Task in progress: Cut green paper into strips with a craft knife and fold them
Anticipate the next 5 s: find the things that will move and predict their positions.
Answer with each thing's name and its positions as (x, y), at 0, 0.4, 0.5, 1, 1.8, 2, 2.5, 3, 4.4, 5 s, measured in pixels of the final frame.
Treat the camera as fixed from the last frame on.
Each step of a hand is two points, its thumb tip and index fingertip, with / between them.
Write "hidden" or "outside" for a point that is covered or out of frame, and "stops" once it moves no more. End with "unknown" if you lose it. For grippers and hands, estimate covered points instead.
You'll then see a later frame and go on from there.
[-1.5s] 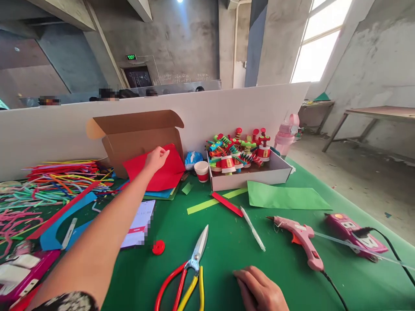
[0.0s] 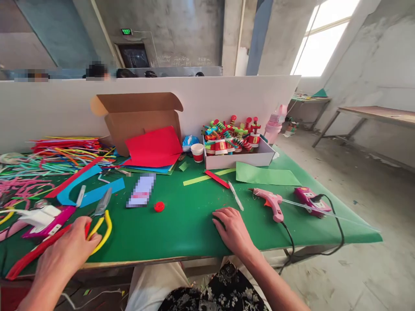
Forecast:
red paper strip: (217, 179) (217, 179) (217, 179) (217, 179) (217, 179) (217, 179) (217, 179) (211, 178) (203, 181) (200, 180)
light green paper strip: (206, 178) (206, 178) (206, 178) (206, 178) (206, 178) (206, 178) (206, 178) (200, 177) (207, 163) (207, 163)
left hand: (96, 226)/(89, 226) (114, 217)/(119, 211) (141, 218)/(147, 205) (236, 236)/(233, 207) (279, 278)/(276, 289) (203, 180)/(212, 175) (191, 179)/(200, 178) (192, 182)/(201, 181) (198, 171)/(193, 177) (196, 170)/(193, 177)
right hand: (214, 219)/(210, 215) (232, 228)/(225, 228) (239, 225)/(233, 228) (264, 218)/(248, 227) (293, 237)/(277, 242) (259, 215)/(253, 225) (238, 192)/(234, 190) (213, 179)/(214, 175) (194, 178)/(199, 182) (193, 183)/(197, 185)

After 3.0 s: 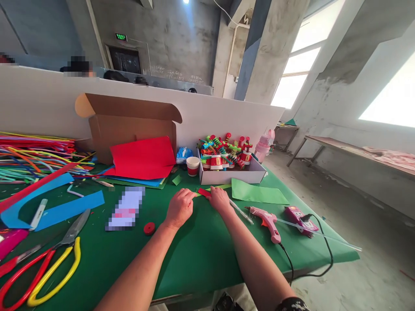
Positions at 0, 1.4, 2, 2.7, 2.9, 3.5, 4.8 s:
red paper strip: (206, 194) (202, 198) (198, 197) (202, 192) (201, 192) (200, 194) (197, 196)
dark green paper strip: hidden (190, 194) (191, 201) (194, 188) (192, 187) (198, 206) hidden
light green paper strip: (198, 194) (214, 187) stops
left hand: (188, 198)/(198, 198) (197, 188)/(190, 194) (195, 186)/(190, 193) (199, 192)/(197, 195) (196, 190)/(193, 197) (195, 188)/(189, 195) (197, 193)/(193, 191)
right hand: (208, 195)/(209, 191) (193, 195)/(196, 199) (192, 201)/(194, 202) (197, 192)/(200, 196) (196, 193)/(200, 197) (193, 196)/(196, 201) (195, 206)/(199, 209)

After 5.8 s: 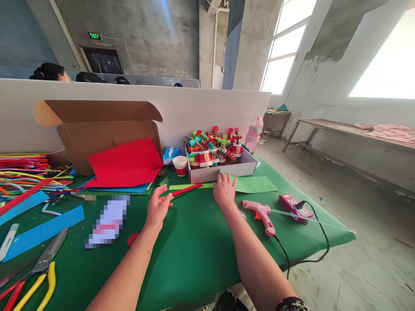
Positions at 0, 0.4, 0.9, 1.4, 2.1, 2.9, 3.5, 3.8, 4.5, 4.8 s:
green paper sheet: (246, 184) (196, 225) (180, 260) (174, 266) (179, 272) (179, 276) (176, 279) (177, 271) (178, 255) (177, 258)
red pipe cleaner coil: (132, 239) (132, 239) (135, 239) (146, 221) (159, 203) stops
left hand: (171, 192)/(167, 184) (166, 239)/(176, 225) (126, 248)/(140, 233) (166, 215)/(174, 208) (179, 293)/(186, 263) (172, 298)/(180, 271) (131, 310)/(153, 288) (122, 307)/(135, 294) (133, 267)/(119, 290) (132, 270)/(126, 284)
right hand: (216, 184)/(217, 174) (158, 265)/(151, 251) (200, 267)/(190, 257) (193, 279)/(187, 262) outside/(181, 270) outside/(180, 272) (219, 272)/(207, 267) (232, 254)/(225, 256) (224, 236)/(231, 245) (224, 235)/(229, 243)

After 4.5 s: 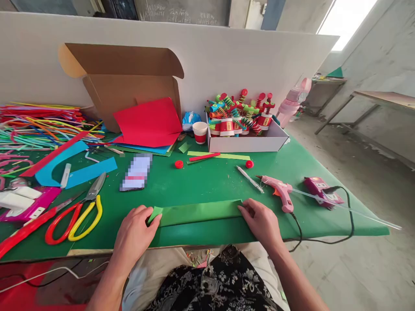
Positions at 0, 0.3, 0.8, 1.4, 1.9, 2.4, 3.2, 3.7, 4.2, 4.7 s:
green paper sheet: (197, 212) (196, 215) (197, 222) stops
left hand: (158, 212)/(148, 226) (157, 214)/(153, 223) (156, 237)/(156, 236) (153, 220)/(145, 237) (149, 220)/(146, 231) (151, 222)/(147, 233) (151, 220)/(146, 232) (151, 220)/(147, 233) (151, 216)/(146, 231) (151, 216)/(145, 230)
right hand: (240, 205)/(245, 214) (241, 204)/(244, 212) (244, 221)/(243, 228) (242, 210)/(258, 227) (242, 210)/(256, 227) (242, 210)/(251, 224) (243, 208)/(246, 220) (242, 208)/(245, 220) (241, 206)/(245, 216) (240, 205)/(243, 214)

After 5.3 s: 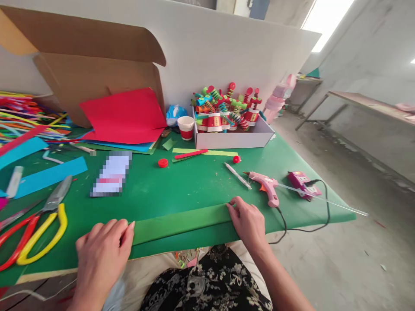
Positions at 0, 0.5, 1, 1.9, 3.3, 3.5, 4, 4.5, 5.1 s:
green paper sheet: (182, 223) (183, 224) (184, 223) (190, 220) stops
left hand: (133, 223)/(127, 238) (133, 224)/(125, 242) (134, 224)/(130, 230) (136, 225)/(174, 216) (156, 232)/(177, 224) (134, 229)/(155, 221) (194, 250)/(184, 221) (174, 260)/(167, 229) (167, 262)/(162, 231)
right hand: (231, 202)/(232, 209) (233, 202)/(234, 211) (232, 203)/(233, 207) (233, 203)/(228, 198) (178, 253)/(177, 218) (181, 252)/(177, 220) (189, 244)/(176, 220) (183, 249)/(174, 222) (183, 250)/(173, 220)

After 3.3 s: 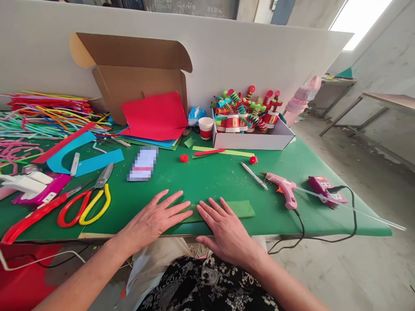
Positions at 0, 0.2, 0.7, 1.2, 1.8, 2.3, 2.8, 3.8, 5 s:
left hand: (176, 217)/(194, 213) (159, 211)/(175, 208) (208, 237)/(201, 211) (191, 242)/(186, 215) (184, 244)/(181, 217) (198, 248)/(192, 215) (143, 222)/(149, 210) (152, 207)/(153, 206) (153, 210)/(159, 207)
right hand: (195, 238)/(194, 207) (197, 237)/(195, 209) (203, 232)/(193, 209) (198, 236)/(192, 210) stops

